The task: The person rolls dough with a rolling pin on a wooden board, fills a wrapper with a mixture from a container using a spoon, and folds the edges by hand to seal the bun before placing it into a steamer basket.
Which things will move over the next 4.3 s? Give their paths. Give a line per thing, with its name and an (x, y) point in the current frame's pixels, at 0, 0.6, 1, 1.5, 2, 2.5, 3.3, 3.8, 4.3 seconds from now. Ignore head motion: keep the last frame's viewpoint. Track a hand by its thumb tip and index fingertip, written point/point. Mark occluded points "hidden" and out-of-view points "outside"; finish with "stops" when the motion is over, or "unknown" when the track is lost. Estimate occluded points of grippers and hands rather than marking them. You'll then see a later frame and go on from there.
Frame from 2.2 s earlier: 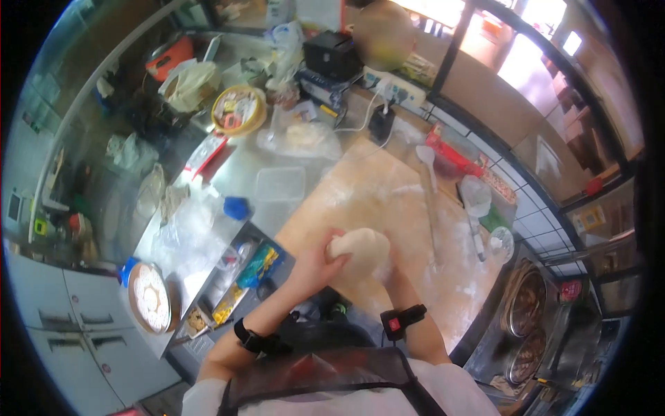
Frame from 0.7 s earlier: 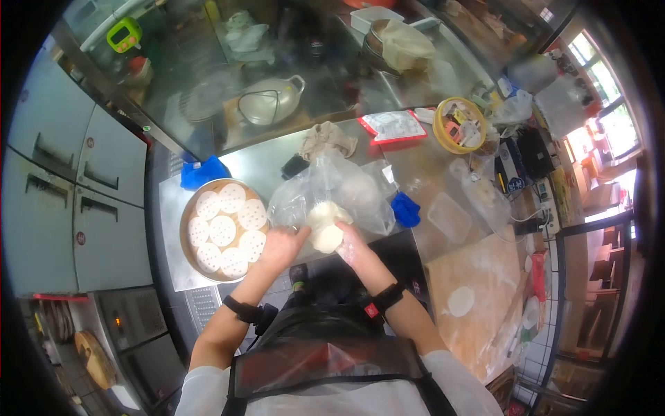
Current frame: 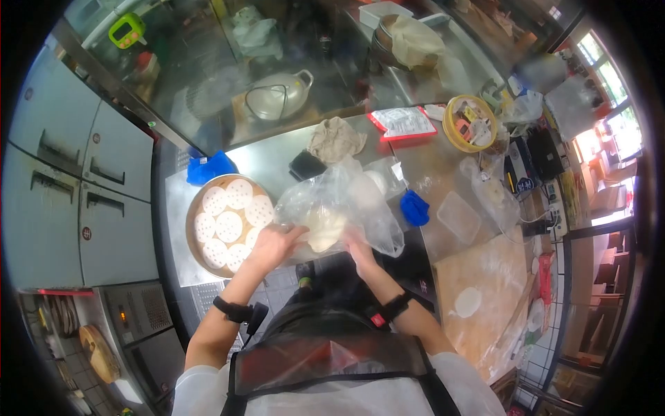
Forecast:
white container of filling: hidden hidden hidden hidden (247, 263) (266, 263) (280, 252) (280, 254) (273, 268)
left hand: (302, 243)/(304, 233) (202, 383)/(197, 377) unknown
right hand: (347, 232)/(347, 227) (409, 300)/(405, 299) (450, 335)/(443, 324) (221, 257)/(214, 250) (277, 271)/(279, 269) (283, 272)/(282, 262) (301, 265)/(297, 256) (292, 270)/(291, 262) (318, 246)/(317, 239)

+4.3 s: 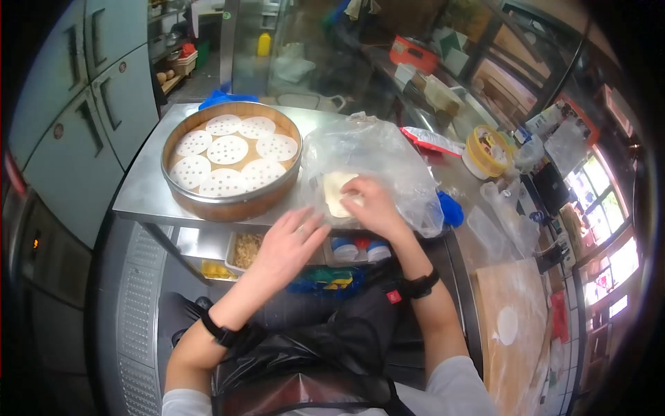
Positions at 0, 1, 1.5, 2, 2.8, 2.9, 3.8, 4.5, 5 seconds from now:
metal spoon: hidden hidden (258, 261) (266, 254) (264, 266) (264, 265) (257, 251) (248, 264) (273, 247)
round dough wrapper: hidden (263, 290) (161, 331) (218, 283) (216, 293) (215, 292) (243, 257) (243, 261) (234, 276)
left hand: (310, 239)/(326, 225) (242, 271)/(259, 253) (145, 323)/(147, 305) (204, 277)/(213, 262) (200, 289)/(209, 277) (202, 287)/(211, 274) (228, 251)/(239, 242) (228, 255)/(237, 244) (222, 267)/(230, 258)
right hand: (347, 198)/(347, 191) (266, 291)/(261, 285) (270, 277)/(273, 266) (287, 263)/(285, 258) (281, 272)/(275, 271) (283, 271)/(275, 271) (280, 275)/(272, 261) (278, 288)/(271, 276) (289, 259)/(286, 253)

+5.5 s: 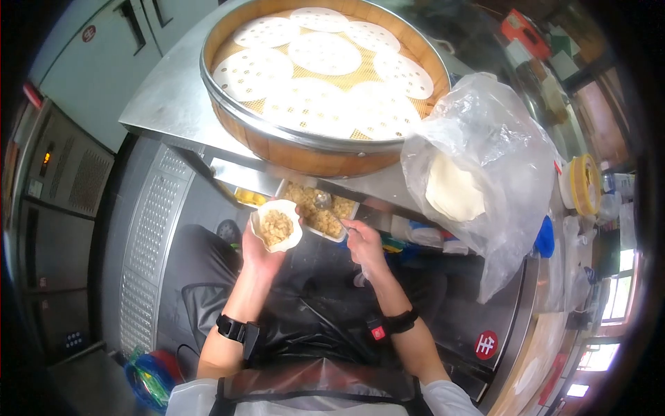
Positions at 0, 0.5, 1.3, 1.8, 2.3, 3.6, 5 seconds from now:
metal spoon: (334, 212) (319, 222) (317, 232) (311, 232) (316, 233) (337, 223) (339, 230)
round dough wrapper: (276, 226) (251, 230) (290, 214) (293, 215) (286, 221) (275, 230) (304, 218)
left hand: (259, 212)/(276, 199) (234, 221)/(247, 204) (268, 202)/(285, 189) (273, 200)/(291, 187) (268, 208)/(285, 195) (252, 217)/(272, 206) (280, 199)/(300, 192)
right hand: (350, 233)/(341, 227) (338, 239)/(332, 230) (341, 252)/(338, 234) (339, 265)/(331, 247) (339, 270)/(334, 253) (360, 241)/(348, 235) (355, 257)/(349, 243)

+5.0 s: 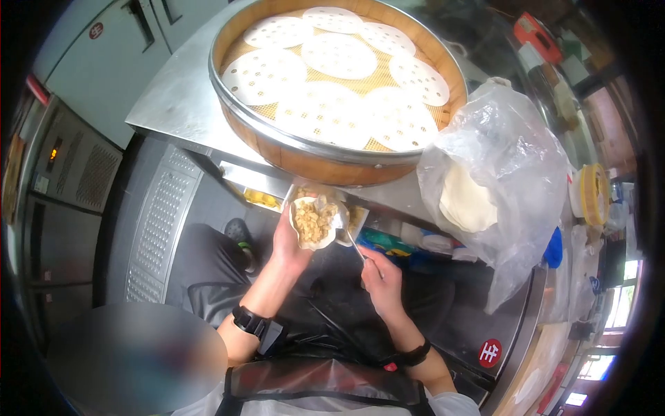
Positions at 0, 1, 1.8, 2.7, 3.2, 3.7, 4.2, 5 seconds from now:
metal spoon: (349, 235) (344, 234) (331, 243) (338, 232) (355, 219) (345, 227) stops
round dough wrapper: (314, 222) (318, 227) (310, 225) (301, 212) (299, 215) (323, 286) (326, 318) (337, 334)
left hand: (290, 203)/(311, 195) (291, 203)/(322, 200) (291, 204)/(312, 199) (279, 197)/(298, 184) (279, 199)/(298, 188) (310, 255)/(337, 262) (335, 309)/(338, 302) (346, 320)/(355, 317)
right hand: (365, 263)/(358, 249) (375, 272)/(363, 253) (355, 275)/(349, 257) (360, 266)/(355, 248) (365, 243)/(364, 225) (349, 275)/(350, 271) (345, 314)/(351, 311) (359, 323)/(363, 319)

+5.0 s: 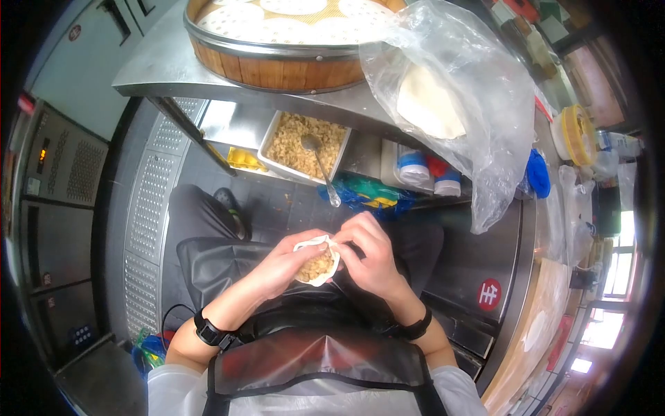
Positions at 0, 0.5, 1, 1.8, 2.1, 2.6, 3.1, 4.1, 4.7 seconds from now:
round dough wrapper: (316, 261) (312, 249) (308, 243) (311, 253) (314, 258) (304, 238) (300, 235) (310, 242) (320, 243)
left hand: (324, 244)/(335, 244) (316, 242)/(330, 227) (316, 232)/(320, 224) (316, 242)/(327, 238) (319, 249)/(330, 245) (310, 237)/(318, 220) (297, 224)/(310, 213) (318, 239)/(327, 232) (320, 242)/(330, 221)
right hand: (337, 246)/(341, 241) (338, 248)/(342, 245) (320, 248)/(324, 243) (328, 248)/(330, 240) (327, 252)/(331, 246) (322, 246)/(331, 246) (317, 241)/(323, 239) (327, 248)/(329, 240) (341, 251)/(346, 248)

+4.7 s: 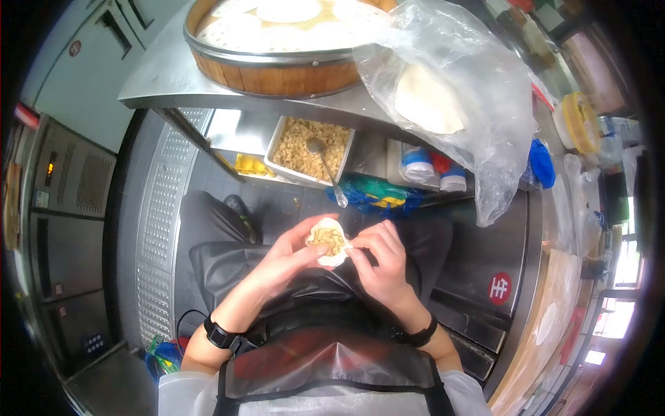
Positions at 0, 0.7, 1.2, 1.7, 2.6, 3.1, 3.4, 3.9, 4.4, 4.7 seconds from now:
round dough wrapper: (327, 242) (323, 234) (320, 236) (322, 241) (328, 257) (331, 242) (329, 239) (325, 245) (325, 244) (328, 250)
left hand: (327, 242)/(337, 221) (323, 228)/(333, 219) (327, 233)/(333, 221) (329, 241)/(339, 229) (328, 248)/(347, 246) (333, 243)/(344, 221) (328, 230)/(340, 216) (328, 238)/(343, 226) (328, 244)/(339, 225) (329, 250)/(346, 235)
right hand: (348, 249)/(353, 246) (339, 245)/(341, 240) (338, 242)/(342, 239) (337, 255)/(338, 249) (340, 252)/(341, 244) (348, 244)/(352, 245) (336, 239)/(340, 236) (336, 248)/(338, 245) (335, 252)/(338, 250) (340, 247)/(342, 246)

